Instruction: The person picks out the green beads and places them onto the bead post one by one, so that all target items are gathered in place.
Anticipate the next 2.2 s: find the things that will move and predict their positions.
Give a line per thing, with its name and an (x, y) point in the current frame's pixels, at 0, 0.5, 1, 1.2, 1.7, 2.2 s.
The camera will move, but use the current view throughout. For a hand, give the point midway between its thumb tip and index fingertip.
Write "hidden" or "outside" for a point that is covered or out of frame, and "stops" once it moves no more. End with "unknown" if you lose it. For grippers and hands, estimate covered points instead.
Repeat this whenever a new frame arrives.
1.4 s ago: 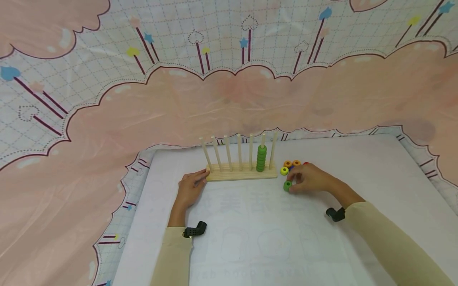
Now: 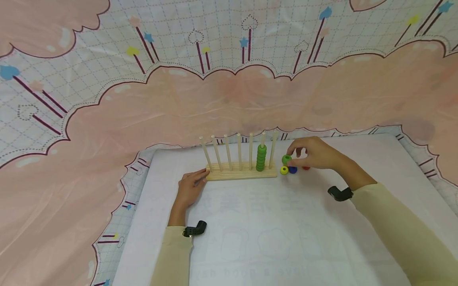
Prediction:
green wooden bead: (286, 160) (282, 144) (270, 134) (267, 131) (263, 133) (262, 135)
right hand: (283, 161) (278, 145) (267, 135) (263, 133) (259, 135) (259, 138)

